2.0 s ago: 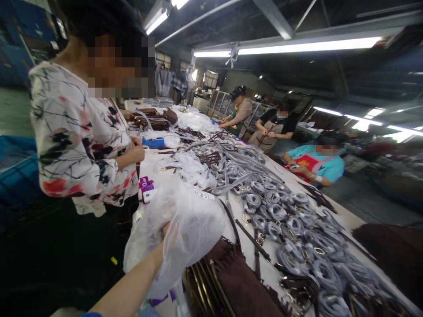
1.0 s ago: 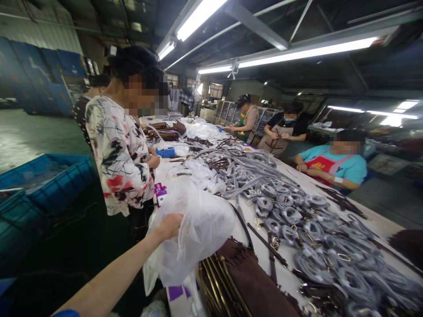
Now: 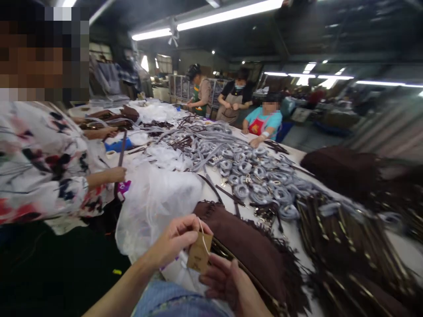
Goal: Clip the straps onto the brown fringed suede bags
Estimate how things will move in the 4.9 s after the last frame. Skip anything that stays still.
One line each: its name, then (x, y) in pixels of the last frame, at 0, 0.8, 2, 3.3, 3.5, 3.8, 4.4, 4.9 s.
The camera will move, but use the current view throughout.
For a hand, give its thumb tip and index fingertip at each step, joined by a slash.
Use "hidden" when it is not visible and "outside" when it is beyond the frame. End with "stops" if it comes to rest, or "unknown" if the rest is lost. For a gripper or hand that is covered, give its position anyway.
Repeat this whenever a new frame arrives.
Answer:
brown fringed suede bag: (248, 248) (248, 248) (245, 239) (238, 243) (238, 243) (237, 240) stops
brown paper hang tag with white string: (199, 253) (256, 306) hidden hidden hidden hidden outside hidden
left hand: (199, 237)/(195, 239) (242, 290)/(239, 299) (269, 309)/(273, 314) (242, 292)/(246, 293) (239, 291)/(246, 297) (238, 281)/(240, 276) (233, 280)/(241, 285) (234, 284)/(240, 281)
right hand: (233, 261)/(205, 261) (316, 303)/(306, 284) outside (241, 308)/(236, 316) outside (264, 316)/outside (263, 310)/(255, 313) (258, 306)/(249, 312)

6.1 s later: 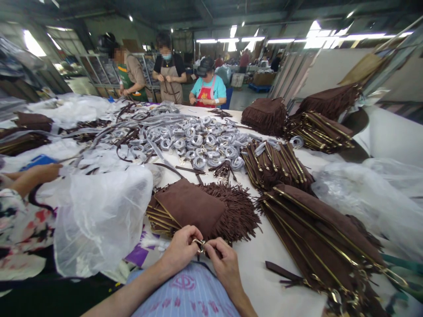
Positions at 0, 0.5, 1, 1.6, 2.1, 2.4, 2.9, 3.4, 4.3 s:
brown fringed suede bag: (190, 208) (191, 208) (189, 205) (190, 205) (190, 204) (189, 203) (189, 203) (193, 205) (222, 205)
brown paper hang tag with white string: hidden hidden hidden hidden hidden (218, 250) (210, 237) (186, 207) hidden
left hand: (195, 247)/(201, 244) (198, 245)/(201, 248) (201, 226)/(200, 227) (210, 234)/(204, 243) (206, 229)/(204, 233) (202, 226)/(202, 231) (201, 231)/(206, 233) (176, 205)/(179, 211) (188, 217)/(187, 197)
right hand: (206, 244)/(204, 251) (205, 245)/(203, 252) (210, 235)/(205, 237) (211, 229)/(210, 237) (211, 234)/(213, 237) (229, 235)/(217, 241) (213, 238)/(208, 238) (225, 232)/(221, 233) (253, 222)/(244, 208)

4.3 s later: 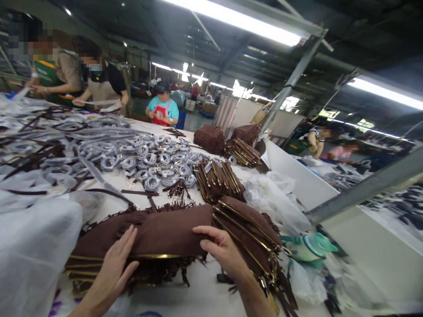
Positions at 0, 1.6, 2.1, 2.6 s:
brown fringed suede bag: (173, 232) hidden hidden (223, 210)
left hand: (135, 256)/(135, 231) (110, 290)/(118, 254) (103, 288)/(109, 261) (105, 305)/(115, 264)

